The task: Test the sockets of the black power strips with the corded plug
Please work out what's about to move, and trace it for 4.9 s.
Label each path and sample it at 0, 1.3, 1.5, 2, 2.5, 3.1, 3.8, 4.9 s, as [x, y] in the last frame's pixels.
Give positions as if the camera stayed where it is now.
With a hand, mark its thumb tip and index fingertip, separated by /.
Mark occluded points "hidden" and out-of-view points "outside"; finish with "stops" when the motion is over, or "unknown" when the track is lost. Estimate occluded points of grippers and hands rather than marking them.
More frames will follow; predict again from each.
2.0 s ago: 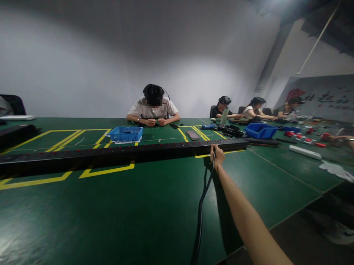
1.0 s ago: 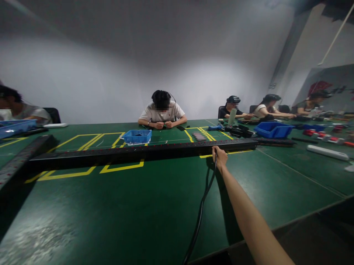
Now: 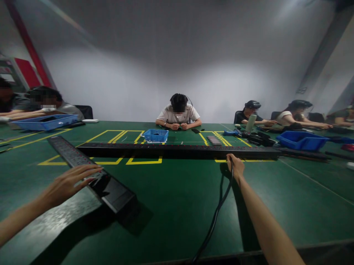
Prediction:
black corded plug: [231, 160] [229, 166] [231, 170] [239, 173] [238, 180] stops
long black power strip: hidden [150, 170] [152, 170] [142, 182] [140, 193] [158, 192] stops
right hand: [227, 158]/[229, 155] [230, 165]/[229, 160] [230, 168]/[230, 164] [238, 169]/[235, 166] [241, 177]/[236, 175] [238, 184]/[231, 178] [233, 176]/[233, 177] [232, 178]/[234, 177]

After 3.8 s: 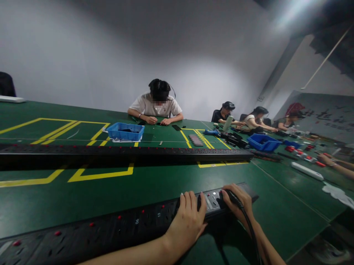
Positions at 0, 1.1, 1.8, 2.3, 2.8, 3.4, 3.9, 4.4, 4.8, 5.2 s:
left hand: [207, 220]/[204, 193] [206, 220]/[205, 195] [206, 220]/[206, 195] [206, 220]/[205, 195] [207, 223]/[207, 195] [222, 221]/[225, 190] stops

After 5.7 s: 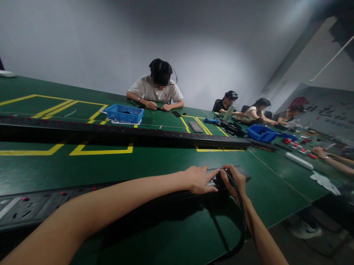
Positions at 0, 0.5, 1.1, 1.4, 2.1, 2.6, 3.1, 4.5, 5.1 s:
black corded plug: [221, 177] [221, 177] [221, 177] [221, 177] [221, 177] [221, 177] [221, 177] [221, 177] [251, 176]
left hand: [220, 192]/[221, 169] [219, 191]/[221, 169] [219, 190]/[220, 169] [219, 188]/[220, 169] [218, 185]/[220, 170] stops
right hand: [222, 171]/[222, 169] [222, 171]/[222, 169] [222, 170]/[222, 169] [222, 170]/[222, 170] [222, 171]/[222, 170] [222, 171]/[222, 169] [222, 171]/[222, 169] [222, 171]/[222, 169] [259, 174]/[249, 169]

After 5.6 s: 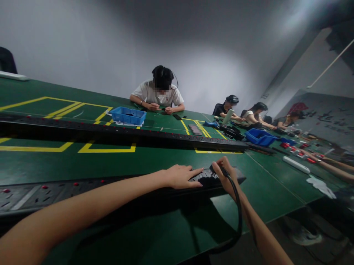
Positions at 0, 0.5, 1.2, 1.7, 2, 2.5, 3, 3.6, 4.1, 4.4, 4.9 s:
black corded plug: [216, 169] [207, 174] [206, 177] [206, 176] [204, 176] [204, 176] [204, 177] stops
right hand: [214, 165]/[217, 168] [210, 165]/[213, 170] [209, 170]/[210, 172] [207, 169]/[207, 171] [205, 170]/[206, 171] [205, 170]/[207, 172] [205, 171]/[207, 173] [208, 173]/[207, 171] stops

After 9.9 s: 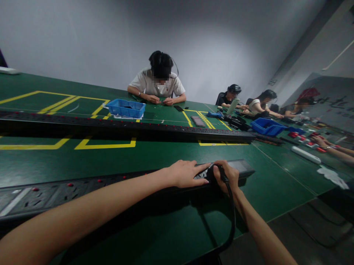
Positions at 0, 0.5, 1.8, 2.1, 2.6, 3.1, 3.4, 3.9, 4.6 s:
left hand: [209, 183]/[211, 163] [209, 182]/[211, 164] [208, 182]/[211, 163] [209, 182]/[210, 163] [209, 182]/[210, 163] [209, 182]/[211, 164] [209, 179]/[211, 164] [203, 175]/[212, 165] [201, 173]/[209, 164]

